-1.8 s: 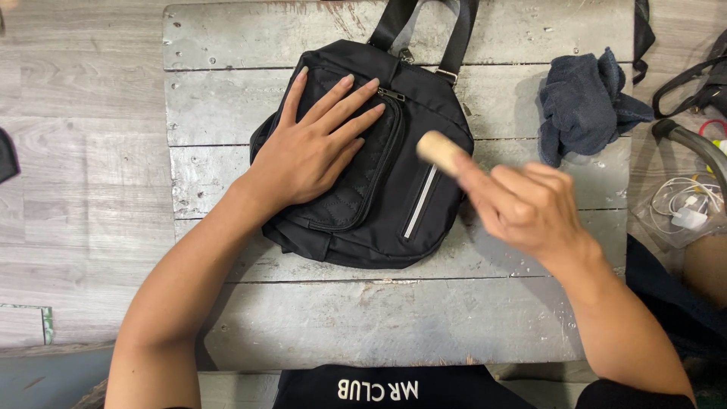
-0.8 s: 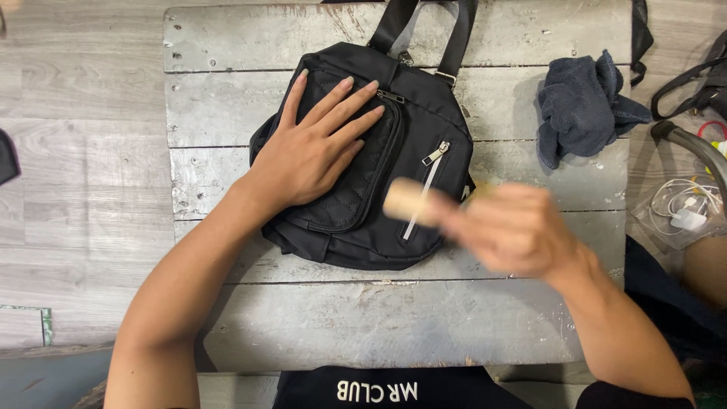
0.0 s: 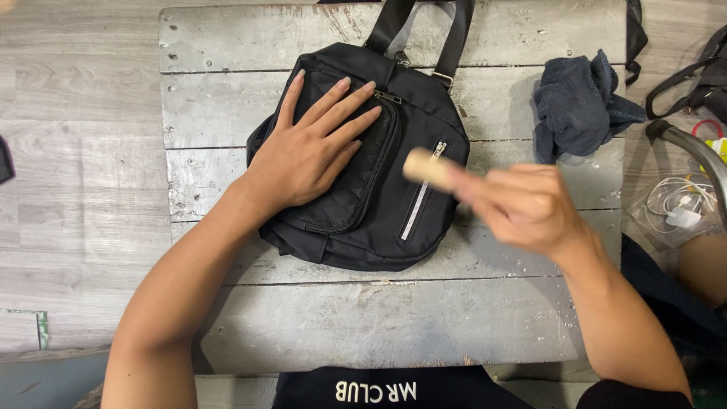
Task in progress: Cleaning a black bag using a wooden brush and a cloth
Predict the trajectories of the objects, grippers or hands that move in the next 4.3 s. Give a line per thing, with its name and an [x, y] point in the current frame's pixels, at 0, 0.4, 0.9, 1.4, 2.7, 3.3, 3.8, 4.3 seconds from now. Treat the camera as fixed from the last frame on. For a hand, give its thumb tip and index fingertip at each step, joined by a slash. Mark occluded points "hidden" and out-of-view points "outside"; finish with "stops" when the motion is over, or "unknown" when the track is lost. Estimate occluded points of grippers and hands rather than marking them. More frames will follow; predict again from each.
wooden brush: [434, 170] [431, 171] [423, 193] [401, 259] [397, 214] [391, 229] [423, 163] [410, 182]
right hand: [473, 177]/[460, 163] [461, 188]/[445, 171] [461, 185]/[443, 173] [441, 241]/[418, 238] [431, 215]/[413, 202] [423, 228]/[409, 212] [438, 200]/[426, 181] [437, 202]/[421, 189]

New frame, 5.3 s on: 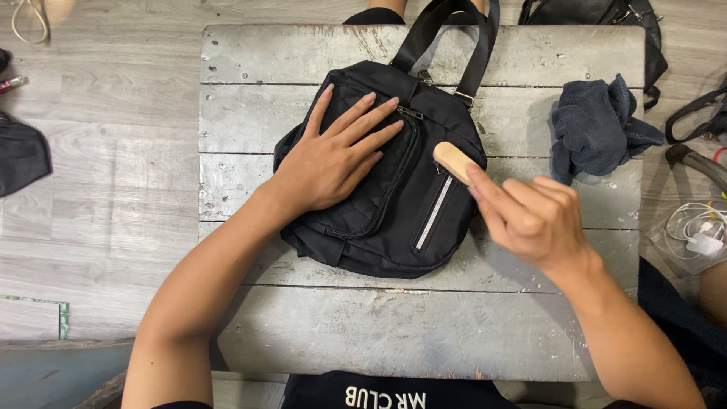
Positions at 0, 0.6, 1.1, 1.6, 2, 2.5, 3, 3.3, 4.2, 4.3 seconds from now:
wooden brush: [459, 164] [451, 170] [411, 226] [445, 173] [451, 167] [412, 226] [444, 174] [443, 174] [435, 195] [437, 192]
right hand: [478, 188]/[462, 173] [471, 201]/[456, 183] [444, 234]/[427, 218] [472, 195]/[456, 181] [463, 198]/[454, 182] [450, 232]/[429, 216] [457, 211]/[444, 192] [457, 206]/[449, 189] [467, 209]/[454, 198] [453, 220]/[441, 206]

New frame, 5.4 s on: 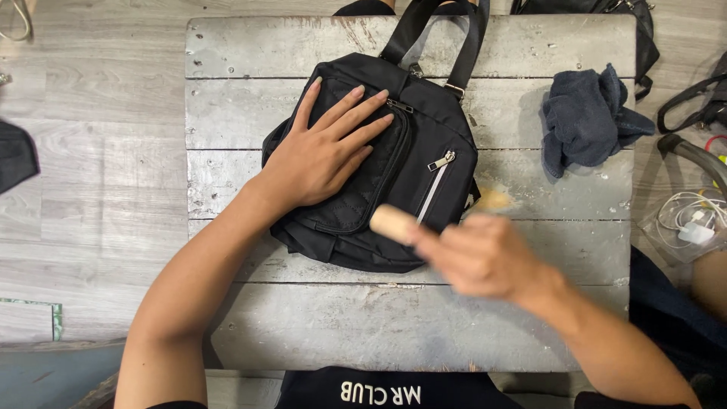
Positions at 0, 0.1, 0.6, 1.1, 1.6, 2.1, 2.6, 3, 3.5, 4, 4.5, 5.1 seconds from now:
wooden brush: [400, 226] [390, 240] [420, 202] [427, 212] [419, 218] [426, 203] [427, 193] [407, 225] [426, 192] [416, 206] [414, 215] [393, 242]
right hand: [428, 240]/[413, 224] [428, 239]/[408, 225] [442, 229]/[425, 215] [459, 231]/[441, 219] [453, 232]/[431, 220] [460, 215]/[439, 207] [455, 217]/[429, 211] [441, 234]/[419, 219] [460, 206]/[435, 199] [447, 226]/[428, 210] [448, 223]/[426, 209] [429, 248]/[406, 231]

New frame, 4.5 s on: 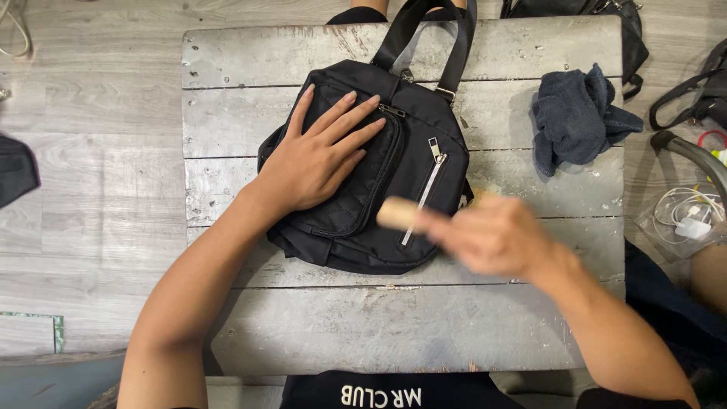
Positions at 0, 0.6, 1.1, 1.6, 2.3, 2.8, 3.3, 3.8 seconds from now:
wooden brush: [408, 217] [389, 244] [412, 204] [426, 179] [433, 166] [390, 245] [434, 170] [410, 210]
right hand: [442, 224]/[419, 210] [424, 249]/[401, 233] [446, 217]/[419, 206] [443, 209]/[426, 193] [448, 197]/[433, 182] [424, 250]/[405, 234] [449, 198]/[433, 182] [444, 218]/[423, 207]

